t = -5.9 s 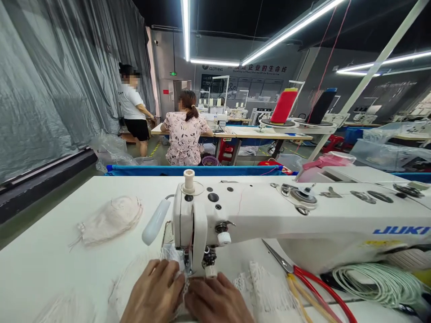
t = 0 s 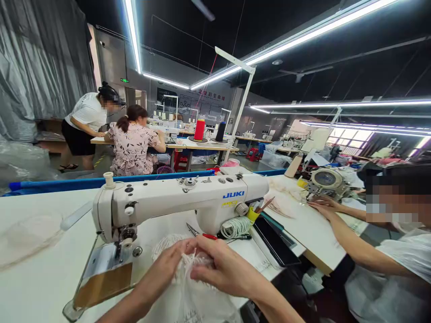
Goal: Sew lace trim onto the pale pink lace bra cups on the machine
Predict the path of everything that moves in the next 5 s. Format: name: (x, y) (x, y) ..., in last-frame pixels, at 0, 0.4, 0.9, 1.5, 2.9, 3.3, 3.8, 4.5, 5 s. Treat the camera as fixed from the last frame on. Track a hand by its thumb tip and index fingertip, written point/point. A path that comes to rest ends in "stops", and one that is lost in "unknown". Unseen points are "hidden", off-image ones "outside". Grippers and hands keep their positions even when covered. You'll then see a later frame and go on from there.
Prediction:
pale pink lace bra cup: (194, 292) outside outside (103, 318) (114, 280) (109, 283) (107, 277) (111, 274) (111, 272)
left hand: (184, 239)/(200, 241) outside outside (101, 289)/(91, 299) (108, 264)/(120, 262) (109, 272)/(116, 272) (103, 266)/(118, 269) (101, 278)/(118, 276) (103, 284)/(118, 279)
right hand: (194, 278)/(187, 256) (179, 316)/(173, 282) outside (121, 279)/(123, 282) (124, 267)/(124, 259) (109, 300)/(120, 269) (118, 273)/(120, 267) (125, 272)/(131, 283) (124, 275)/(129, 285)

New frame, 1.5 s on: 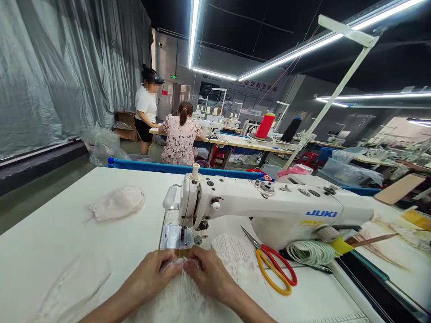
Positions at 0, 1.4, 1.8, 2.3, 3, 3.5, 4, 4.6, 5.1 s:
pale pink lace bra cup: (181, 294) (184, 263) (184, 267) (185, 263) (185, 262) (184, 258) (184, 255) (176, 235) (172, 228)
left hand: (178, 267)/(171, 273) (178, 245)/(186, 246) (183, 254)/(185, 255) (179, 248)/(188, 254) (179, 258)/(188, 261) (180, 264)/(188, 263) (177, 263)/(187, 261) (185, 255)/(189, 247) (183, 250)/(188, 241)
right hand: (189, 263)/(190, 267) (189, 252)/(188, 244) (186, 281)/(188, 254) (194, 260)/(191, 253) (195, 259)/(200, 272) (195, 263)/(198, 274) (195, 262)/(199, 273) (194, 276)/(190, 251) (192, 255)/(190, 251)

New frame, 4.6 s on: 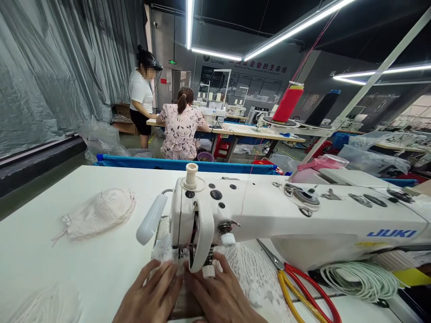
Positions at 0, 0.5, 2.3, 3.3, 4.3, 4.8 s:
pale pink lace bra cup: (168, 260) (163, 249) outside outside (157, 297) (158, 268)
left hand: (178, 296)/(187, 276) (176, 288)/(185, 267) outside (162, 281)/(178, 268) (162, 278)/(170, 278) unknown
right hand: outside/(187, 281) (190, 293)/(188, 281) outside outside outside/(174, 313) outside/(179, 284)

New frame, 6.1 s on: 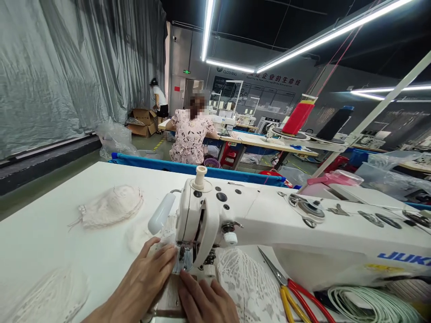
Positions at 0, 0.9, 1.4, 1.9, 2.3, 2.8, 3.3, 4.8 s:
pale pink lace bra cup: (152, 242) outside hidden hidden hidden hidden hidden hidden
left hand: (172, 267)/(182, 262) outside unknown
right hand: outside/(182, 284) outside unknown

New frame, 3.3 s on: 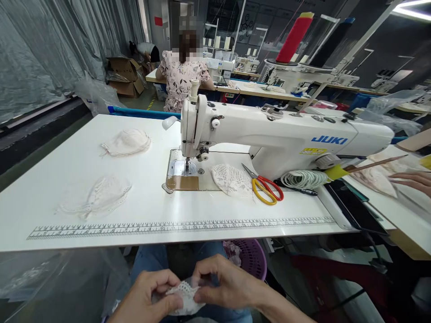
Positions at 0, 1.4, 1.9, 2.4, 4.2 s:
pale pink lace bra cup: (182, 299) (183, 307) (186, 305) (174, 255) (166, 162)
left hand: (186, 295)/(181, 302) (187, 287)/(172, 302) (191, 290)/(179, 301) (177, 225)/(168, 235) (187, 173)/(191, 175)
right hand: (194, 308)/(192, 299) outside/(198, 308) (189, 317)/(193, 296) (182, 254)/(191, 251) (192, 180)/(189, 176)

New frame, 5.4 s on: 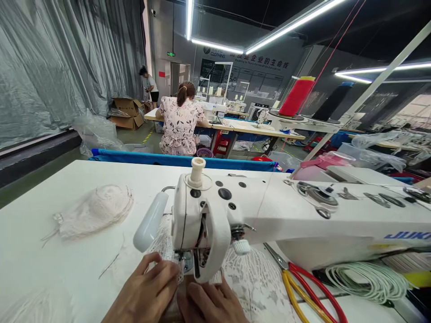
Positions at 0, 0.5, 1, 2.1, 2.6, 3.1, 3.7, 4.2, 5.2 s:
left hand: (174, 281)/(180, 286) (178, 298)/(186, 282) (181, 285)/(183, 281) (179, 278)/(182, 282) (180, 279)/(181, 282) (183, 292)/(182, 281) stops
right hand: (192, 289)/(185, 295) (204, 281)/(207, 290) (190, 296)/(191, 285) (194, 284)/(185, 276) (193, 285)/(184, 274) (189, 288)/(184, 273) (189, 290)/(185, 277) (185, 295)/(185, 276) (186, 301)/(187, 287)

